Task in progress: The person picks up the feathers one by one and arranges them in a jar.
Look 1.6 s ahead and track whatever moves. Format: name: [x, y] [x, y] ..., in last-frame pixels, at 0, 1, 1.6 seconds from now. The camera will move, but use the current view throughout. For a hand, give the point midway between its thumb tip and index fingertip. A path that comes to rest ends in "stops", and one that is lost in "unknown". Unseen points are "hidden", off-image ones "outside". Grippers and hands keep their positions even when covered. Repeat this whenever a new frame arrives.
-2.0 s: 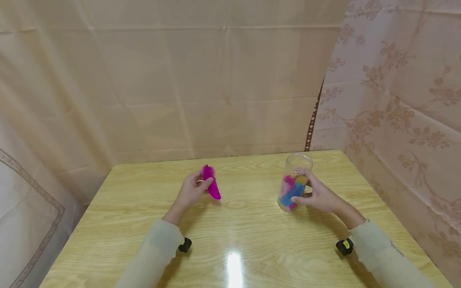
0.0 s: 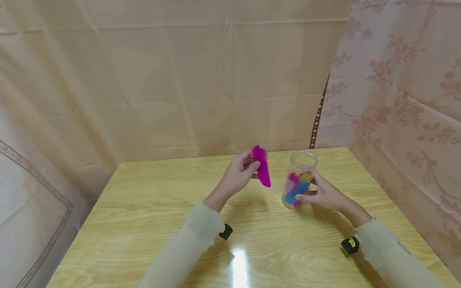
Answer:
magenta feather: [262, 166] [281, 156] [296, 143]
left hand: [262, 160] [281, 150] [297, 138]

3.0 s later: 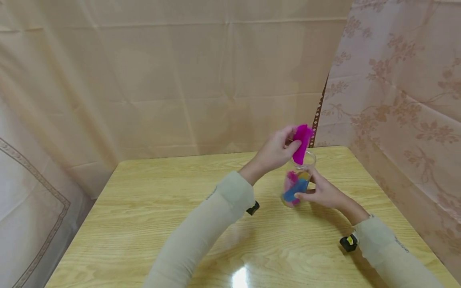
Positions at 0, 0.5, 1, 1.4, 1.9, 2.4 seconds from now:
magenta feather: [302, 145] [304, 148] [300, 157] [290, 188] stops
left hand: [304, 139] [306, 144] [305, 148] [304, 149] [305, 152] [246, 158]
right hand: [297, 180] [297, 179] [297, 178] [297, 180] [297, 180] [314, 170]

